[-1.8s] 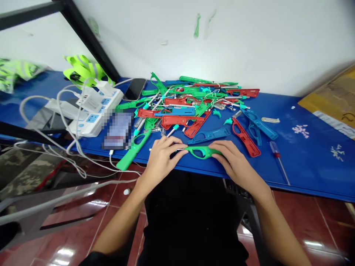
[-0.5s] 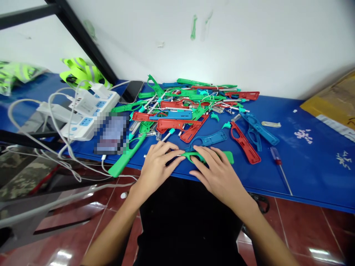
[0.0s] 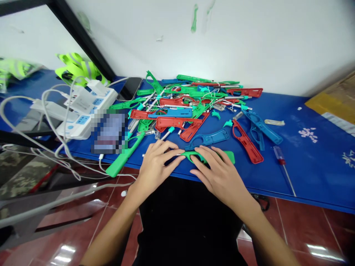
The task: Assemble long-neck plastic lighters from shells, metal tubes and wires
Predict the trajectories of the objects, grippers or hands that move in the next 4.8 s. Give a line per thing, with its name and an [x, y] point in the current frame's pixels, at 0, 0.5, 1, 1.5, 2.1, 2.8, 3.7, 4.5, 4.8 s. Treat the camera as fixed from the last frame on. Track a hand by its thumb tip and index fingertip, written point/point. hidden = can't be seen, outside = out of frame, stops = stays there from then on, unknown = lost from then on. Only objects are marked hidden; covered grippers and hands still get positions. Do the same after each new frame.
green long-neck lighter: [192, 154] [191, 153] [195, 164] [195, 164] [197, 160] [209, 161] [203, 162] [202, 160] [205, 162]
left hand: [183, 156]/[185, 152] [183, 156]/[185, 153] [183, 164]/[188, 161] [176, 164]/[188, 161] [186, 158]/[191, 155] [208, 171]/[211, 157] [204, 168]/[204, 153] [198, 162]/[199, 155] [201, 163]/[207, 153]
right hand: [193, 170]/[189, 157] [195, 168]/[191, 157] [218, 176]/[213, 160] [221, 177]/[216, 162] [225, 174]/[216, 157] [225, 170]/[218, 153] [217, 171]/[214, 162] [214, 168]/[212, 158] [214, 169]/[209, 159]

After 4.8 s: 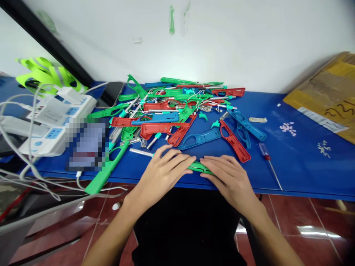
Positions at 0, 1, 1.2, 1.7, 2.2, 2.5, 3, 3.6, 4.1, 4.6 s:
green long-neck lighter: [194, 167] [196, 169] [196, 166] [193, 163] [193, 163] [193, 164] [186, 160] [185, 167] stops
left hand: [191, 169]/[196, 158] [192, 171]/[196, 160] [190, 169]/[194, 160] [189, 167]/[192, 158] [189, 165]/[193, 159] [188, 165]/[194, 160] [193, 187]/[180, 193] [187, 171]/[194, 177] [188, 172]/[194, 175] [189, 171]/[193, 156]
right hand: [204, 173]/[198, 164] [208, 175]/[202, 165] [208, 171]/[202, 162] [202, 166]/[199, 159] [201, 167]/[198, 162] [201, 167]/[198, 163] [205, 165]/[200, 156] [205, 168]/[200, 160] [210, 170]/[200, 164] [205, 172]/[198, 164]

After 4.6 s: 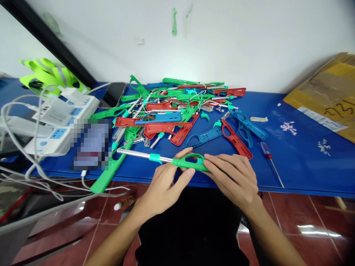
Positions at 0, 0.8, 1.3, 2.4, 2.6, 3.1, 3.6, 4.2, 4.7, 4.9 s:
green long-neck lighter: [187, 164] [186, 159] [187, 162] [191, 161] [190, 163] [187, 164] [186, 162] [189, 166] [171, 158] [173, 155]
left hand: [192, 169]/[196, 154] [192, 162]/[198, 154] [198, 171]/[200, 158] [198, 169]/[204, 159] [196, 170]/[203, 158] [196, 169]/[202, 166] [195, 166]/[201, 163] [201, 172]/[198, 155] [171, 159]/[174, 155] [172, 151]/[174, 148]
right hand: [209, 170]/[202, 162] [204, 173]/[195, 164] [204, 172]/[195, 165] [205, 174]/[192, 162] [206, 174]/[195, 164] [204, 175]/[190, 165] [202, 178]/[190, 162] [204, 175]/[196, 165] [201, 174]/[196, 159] [203, 172]/[196, 168]

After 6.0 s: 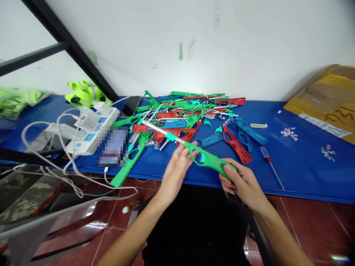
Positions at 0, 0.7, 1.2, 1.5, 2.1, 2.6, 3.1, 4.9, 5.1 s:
green long-neck lighter: [195, 151] [192, 160] [193, 158] [193, 158] [195, 146] [181, 139] [181, 143] [180, 139] [180, 138]
left hand: [184, 151]/[190, 144] [170, 144]/[172, 147] [184, 151]/[187, 150] [186, 153]/[191, 150] [204, 169]/[211, 162] [190, 143]/[195, 146] [183, 144]/[184, 154] [183, 141]/[187, 148] [184, 142]/[187, 146]
right hand: [222, 164]/[214, 166] [217, 175]/[209, 170] [219, 173]/[210, 169] [217, 172]/[208, 174] [222, 167]/[213, 156] [246, 169]/[247, 154] [336, 150]/[336, 152] unknown

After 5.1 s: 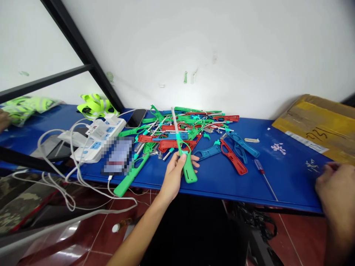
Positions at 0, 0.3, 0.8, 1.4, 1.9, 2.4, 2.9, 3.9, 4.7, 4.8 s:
green long-neck lighter: [184, 150] [183, 152] [178, 157] [182, 159] [185, 161] [188, 163] [186, 168] [189, 175] stops
screwdriver with clear and red handle: [264, 175] [264, 175] [264, 175] [264, 175] [264, 175] [263, 172] [262, 168] [252, 165] stops
left hand: [187, 153]/[189, 157] [190, 157]/[189, 152] [196, 160]/[190, 152] [198, 165]/[195, 156] [199, 168]/[196, 158] [203, 171]/[196, 159] [199, 172]/[191, 172] [210, 180]/[216, 174] stops

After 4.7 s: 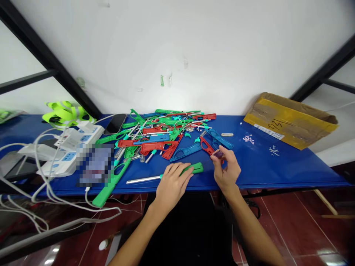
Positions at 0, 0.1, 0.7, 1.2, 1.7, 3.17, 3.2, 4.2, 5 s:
screwdriver with clear and red handle: [220, 156] [219, 156] [219, 157] [219, 154] [218, 151] [209, 158] [209, 158] [216, 155] [217, 154]
right hand: [212, 156]/[215, 147] [212, 156]/[215, 146] [212, 156]/[215, 145] [212, 152]/[215, 141] [217, 151]/[219, 140] [211, 158]/[203, 151] [212, 158]/[203, 151] [208, 155]/[207, 145] [209, 155]/[209, 146]

